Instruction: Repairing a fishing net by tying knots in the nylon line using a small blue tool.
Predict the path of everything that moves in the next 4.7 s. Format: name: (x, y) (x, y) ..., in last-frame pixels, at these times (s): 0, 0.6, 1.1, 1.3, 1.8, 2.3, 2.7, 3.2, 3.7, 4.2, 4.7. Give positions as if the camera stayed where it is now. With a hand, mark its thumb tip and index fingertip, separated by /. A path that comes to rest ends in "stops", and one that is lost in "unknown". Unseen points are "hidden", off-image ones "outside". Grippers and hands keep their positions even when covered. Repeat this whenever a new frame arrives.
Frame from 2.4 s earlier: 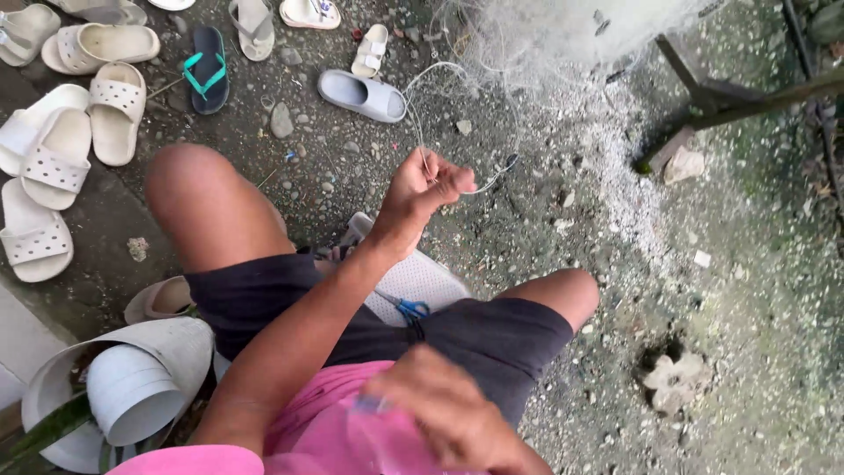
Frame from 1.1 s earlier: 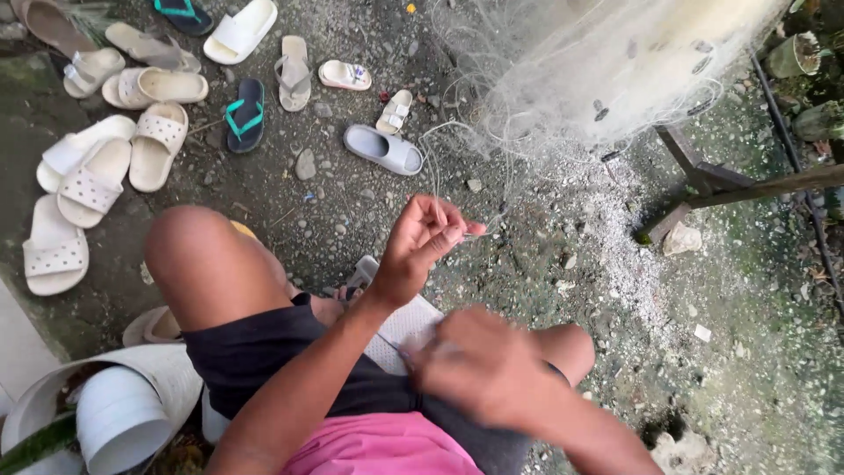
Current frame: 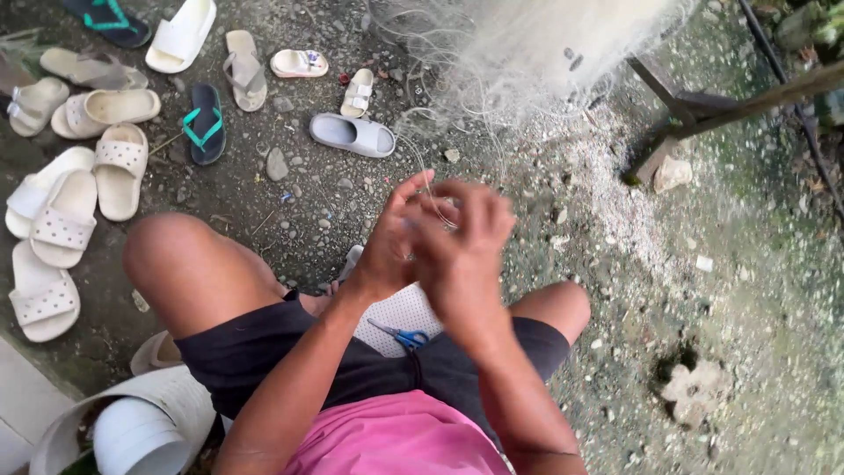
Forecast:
blue netting needle: (409, 227) (340, 225) (327, 259) (332, 269) (341, 267) (339, 248) (336, 247) (389, 347) (637, 241) (705, 227) (581, 237)
small blue-handled scissors: (402, 335) (398, 332) (466, 275) (460, 259) (439, 204) (495, 243) (408, 340) (411, 338) stops
nylon fishing net with edge line: (438, 214) (425, 207) (404, 216) (404, 223) (407, 223) (413, 208) (415, 209) (443, 227) (454, 234) (437, 236) (442, 232)
left hand: (451, 261)/(429, 177) (390, 192)/(401, 193) (371, 206)/(384, 207) (373, 213)/(387, 214) (381, 216)/(397, 216) (382, 200)/(397, 200) (383, 199)/(395, 198) (433, 241)/(421, 221) (443, 222)/(429, 222) (434, 233)/(418, 228) (434, 233)/(419, 227)
right hand: (412, 225)/(404, 219) (394, 345)/(407, 322) (462, 271)/(450, 256) (459, 223)/(453, 217) (443, 208)/(447, 205) (485, 234)/(479, 232) (393, 314)/(399, 295) (357, 347)/(344, 322) (642, 251)/(636, 231) (709, 233)/(712, 222) (580, 242)/(567, 228)

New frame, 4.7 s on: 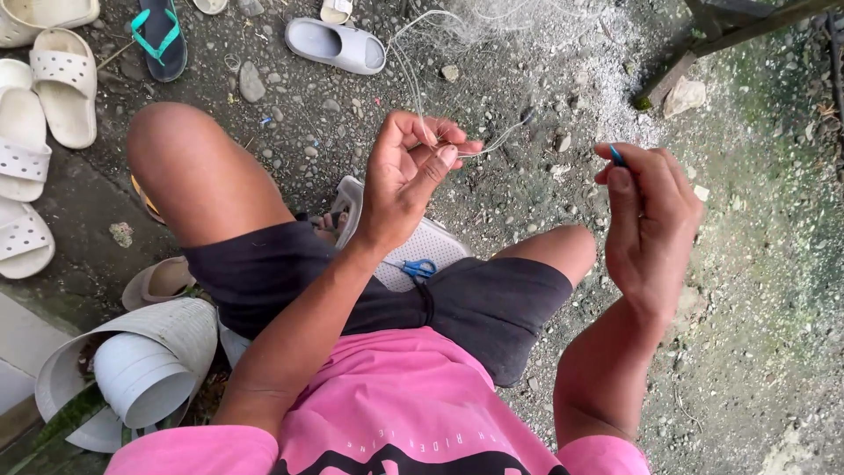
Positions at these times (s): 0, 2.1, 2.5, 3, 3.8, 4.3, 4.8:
blue netting needle: (617, 160) (568, 425) (568, 425) (568, 425) (568, 425) (568, 425) (585, 193)
small blue-handled scissors: (414, 268) (414, 268) (408, 248) (480, 190) (512, 157) (419, 266) (419, 266)
nylon fishing net with edge line: (459, 153) (462, 139) (472, 145) (473, 142) (480, 147) (445, 98) (477, 127)
left hand: (450, 154)/(432, 147) (454, 136)/(433, 129) (472, 142)/(446, 126) (480, 146)/(454, 130) (485, 152)/(460, 139) (419, 89)/(419, 82) (453, 126)/(447, 113)
right hand: (621, 165)/(603, 148) (566, 289)/(572, 306) (417, 246)/(420, 238) (474, 213)/(468, 185) (504, 169)/(492, 174) (435, 241)/(441, 219) (524, 216)/(517, 196)

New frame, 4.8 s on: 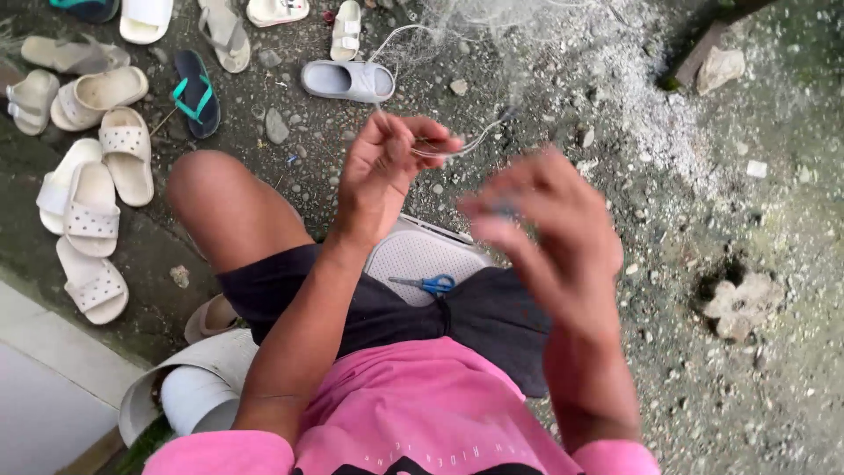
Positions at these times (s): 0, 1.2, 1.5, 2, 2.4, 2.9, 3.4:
blue netting needle: (505, 210) (580, 214) (533, 217) (532, 196) (492, 194) (448, 176) (395, 235)
nylon fishing net with edge line: (435, 152) (434, 162) (452, 169) (451, 175) (435, 175) (429, 175) (441, 174)
left hand: (409, 155)/(407, 142) (449, 171)/(412, 165) (462, 175)/(424, 169) (435, 172)/(423, 170) (434, 181)/(418, 175) (427, 180)/(411, 178) (436, 182)/(418, 178)
right hand: (472, 235)/(468, 215) (531, 188)/(538, 180) (478, 198)/(502, 161) (481, 168)/(482, 162) (449, 168)/(452, 162) (475, 176)/(468, 166) (375, 279)/(367, 269)

